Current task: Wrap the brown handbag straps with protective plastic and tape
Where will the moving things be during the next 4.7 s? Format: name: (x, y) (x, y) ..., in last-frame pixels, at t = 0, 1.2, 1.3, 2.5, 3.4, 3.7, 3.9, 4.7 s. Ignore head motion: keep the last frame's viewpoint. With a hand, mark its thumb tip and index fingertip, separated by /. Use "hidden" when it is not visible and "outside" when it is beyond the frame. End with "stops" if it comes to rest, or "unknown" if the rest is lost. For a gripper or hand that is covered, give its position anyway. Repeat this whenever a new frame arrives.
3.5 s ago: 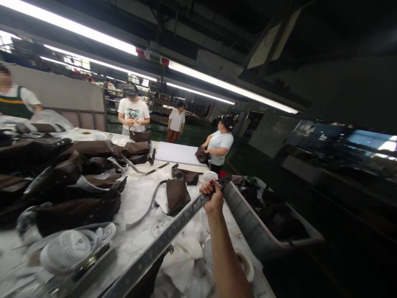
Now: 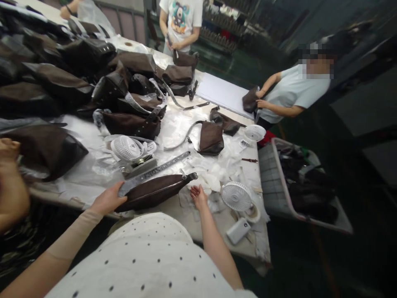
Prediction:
brown handbag with strap: (154, 192) (148, 192) (147, 190) (148, 186) (158, 200) (161, 201) (162, 200) (147, 196)
small clear plastic sleeve: hidden hidden hidden (194, 134) (206, 172) (212, 175) (214, 175) (204, 167)
left hand: (125, 195)/(123, 182) (164, 176)/(161, 174) (164, 178)/(162, 175) (168, 175)/(168, 174) (198, 177)/(197, 179) (203, 188)/(201, 182) (208, 184)/(204, 181) (202, 178)/(199, 181)
right hand: (200, 183)/(195, 186) (203, 200)/(203, 198) (199, 188)/(199, 186) (194, 138)/(196, 137) (209, 169)/(211, 168) (214, 171)/(216, 172) (216, 174)/(219, 172) (213, 173)/(214, 171)

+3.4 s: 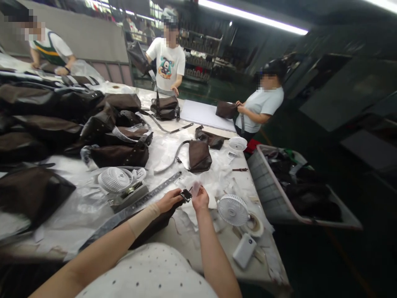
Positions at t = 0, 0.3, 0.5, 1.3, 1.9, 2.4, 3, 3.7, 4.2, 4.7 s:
brown handbag with strap: (146, 229) (149, 230) (150, 229) (134, 228) (131, 226) (131, 225) (135, 223) (139, 224) (143, 225) (132, 233)
small clear plastic sleeve: (196, 190) (202, 192) (204, 192) (192, 185) (196, 185) (192, 184) (180, 187) (175, 186) (168, 190) (145, 218)
left hand: (186, 196)/(186, 198) (192, 207)/(189, 201) (195, 201)/(192, 199) (189, 197)/(187, 200) (188, 199)/(188, 200) (185, 198)/(183, 191) (174, 190)/(179, 189) (168, 204)/(175, 203) (172, 206)/(174, 205) unknown
right hand: (198, 186)/(199, 184) (203, 187)/(205, 187) (206, 189)/(207, 187) (202, 189)/(202, 187) (203, 186)/(203, 182) (198, 187)/(199, 182) (180, 196)/(187, 185) (179, 206)/(179, 198) (176, 208)/(172, 206) (175, 213)/(167, 210)

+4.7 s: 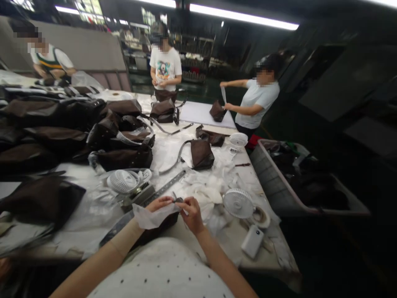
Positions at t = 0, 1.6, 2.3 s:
brown handbag with strap: (144, 229) (148, 237) (148, 232)
small clear plastic sleeve: (155, 215) (154, 229) (169, 216)
right hand: (182, 209)/(175, 206) (180, 216)/(180, 220) (185, 200)/(184, 204)

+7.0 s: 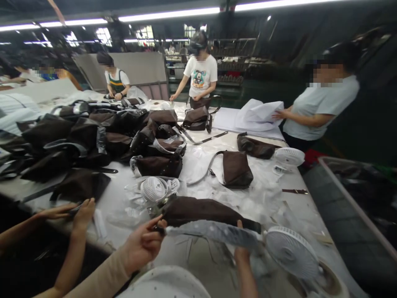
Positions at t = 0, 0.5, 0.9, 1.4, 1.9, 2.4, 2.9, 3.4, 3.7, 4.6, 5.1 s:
brown handbag with strap: (205, 214) (176, 245) (183, 246) (171, 238) (168, 235) (170, 235) (167, 243) (166, 244) stops
small clear plastic sleeve: hidden hidden hidden hidden (210, 198) (229, 236) (232, 239) (231, 239) (230, 243) (228, 246) (228, 246)
left hand: (162, 221)/(158, 224) (150, 239)/(137, 254) (208, 250)/(213, 235) (206, 253)/(213, 236) (207, 250)/(212, 231) (208, 248)/(215, 245) (216, 244)/(215, 239) (218, 242)/(219, 245) (220, 244)/(218, 249) (220, 249)/(216, 255) (218, 246)/(218, 251)

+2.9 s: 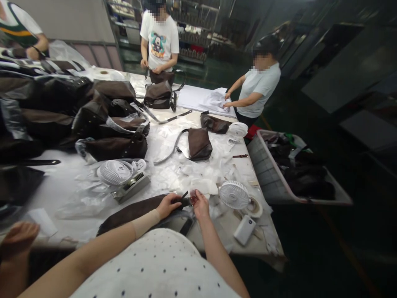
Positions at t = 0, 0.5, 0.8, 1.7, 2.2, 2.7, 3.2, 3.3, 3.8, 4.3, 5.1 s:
brown handbag with strap: (136, 214) (135, 214) (134, 215) (133, 215) (133, 216) (133, 215) (134, 214) (135, 214) (148, 212) (160, 209) (137, 211)
small clear plastic sleeve: (195, 195) (194, 195) (194, 198) (192, 201) (192, 201) (191, 201) (190, 199) (191, 199) (179, 200) (180, 208) (174, 209)
left hand: (182, 203)/(182, 199) (183, 199)/(185, 202) (185, 201)/(184, 205) (185, 204)/(183, 210) (184, 203)/(185, 207) stops
right hand: (196, 190)/(197, 190) (195, 191)/(196, 192) (196, 192)/(197, 193) (192, 196)/(195, 196) (191, 195)/(195, 195) (192, 194)/(196, 194) (190, 195)/(193, 194) (189, 196)/(192, 195) (179, 206)/(182, 201) (171, 215)/(176, 209) (177, 207)/(177, 205)

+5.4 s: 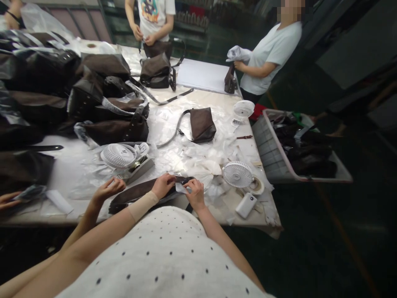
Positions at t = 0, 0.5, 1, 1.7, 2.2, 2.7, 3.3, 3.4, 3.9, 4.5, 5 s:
brown handbag with strap: (144, 192) (149, 189) (150, 189) (151, 187) (148, 187) (148, 189) (152, 189) (152, 188) (155, 188) stops
small clear plastic sleeve: (182, 188) (185, 192) (184, 195) (176, 191) (173, 187) (173, 188) stops
left hand: (175, 182)/(176, 181) (182, 183)/(180, 190) (184, 186)/(179, 188) (179, 183)/(174, 185) (176, 181)/(174, 183) unknown
right hand: (185, 187)/(185, 188) (187, 187)/(188, 188) (189, 188)/(189, 188) (181, 181)/(182, 187) (188, 181)/(188, 177) (180, 182)/(179, 184) stops

